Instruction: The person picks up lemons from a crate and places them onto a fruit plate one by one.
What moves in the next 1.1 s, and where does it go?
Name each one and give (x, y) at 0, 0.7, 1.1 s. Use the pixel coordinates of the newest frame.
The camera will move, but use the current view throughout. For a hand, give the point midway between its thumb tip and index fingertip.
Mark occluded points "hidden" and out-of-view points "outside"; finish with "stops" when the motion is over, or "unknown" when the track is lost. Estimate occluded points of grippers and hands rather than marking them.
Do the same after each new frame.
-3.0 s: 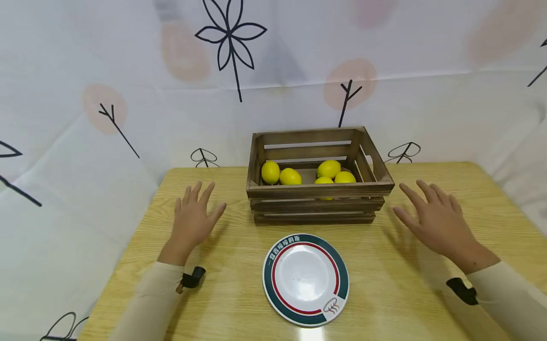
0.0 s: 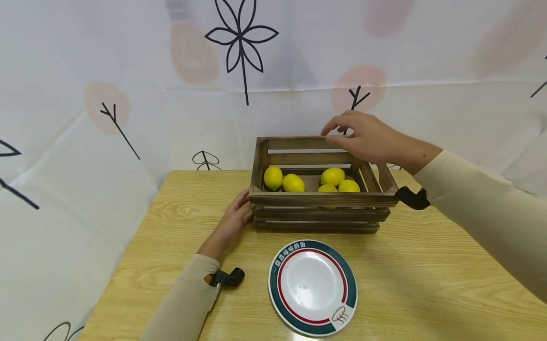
right hand: (333, 137) (324, 138) (316, 141)

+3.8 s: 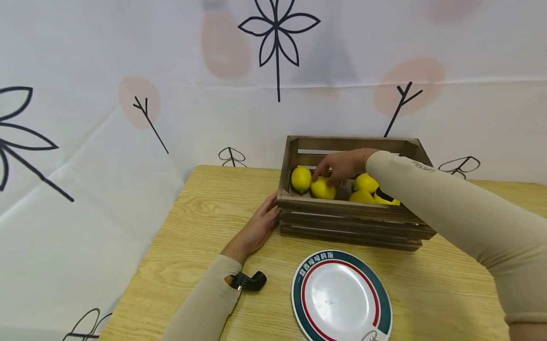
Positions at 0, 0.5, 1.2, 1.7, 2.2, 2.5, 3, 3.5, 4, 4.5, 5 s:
yellow lemon: (323, 189) (324, 189) (326, 189) (328, 183) (333, 171) (337, 167) (340, 167) (341, 179) (344, 199) (344, 232) (343, 255)
right hand: (327, 184) (327, 191) (327, 195) (330, 186) (335, 175) (341, 171) (343, 169) (343, 178) (347, 198) (349, 237) (347, 263)

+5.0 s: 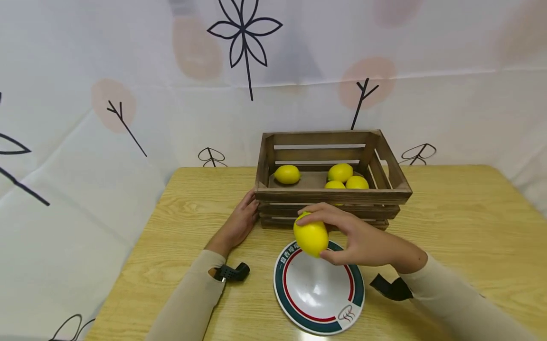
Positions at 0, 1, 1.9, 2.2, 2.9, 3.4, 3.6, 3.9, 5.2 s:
yellow lemon: (311, 235) (314, 256) (316, 257) (315, 257) (315, 254) (311, 252) stops
right hand: (317, 243) (317, 259) (317, 261) (315, 260) (317, 256) (321, 242) (322, 236) (327, 231) (329, 210)

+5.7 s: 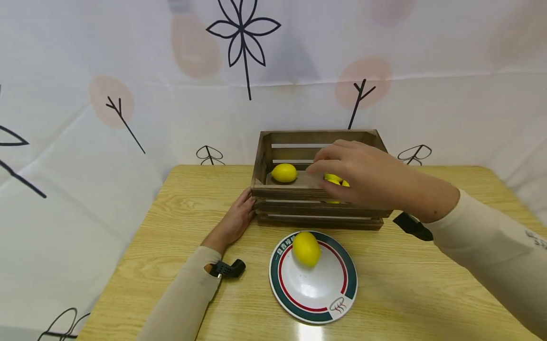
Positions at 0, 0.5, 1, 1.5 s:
right hand: (325, 182) (321, 154) (321, 139) (318, 134)

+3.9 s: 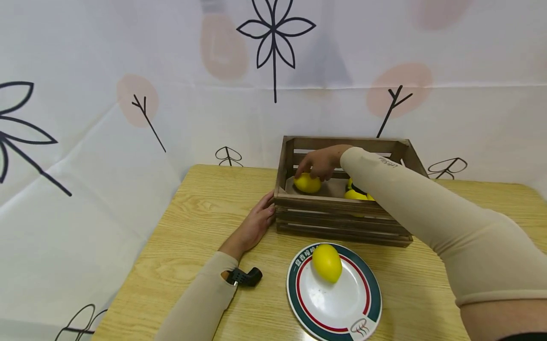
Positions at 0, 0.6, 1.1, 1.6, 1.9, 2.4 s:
yellow lemon: (308, 183) (306, 184) (308, 185) (309, 178) (309, 168) (318, 153)
right hand: (312, 179) (310, 181) (310, 185) (310, 180) (311, 172) (318, 158)

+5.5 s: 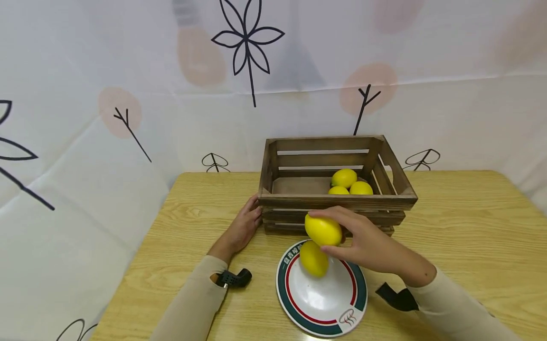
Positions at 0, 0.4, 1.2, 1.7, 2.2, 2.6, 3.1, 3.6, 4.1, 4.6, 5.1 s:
yellow lemon: (323, 229) (329, 233) (330, 240) (329, 248) (328, 251) (328, 252) (327, 253) (327, 258) (335, 258) stops
right hand: (323, 233) (328, 237) (329, 245) (327, 252) (327, 255) (328, 256) (327, 256) (330, 253) (331, 250) (334, 243) (340, 226)

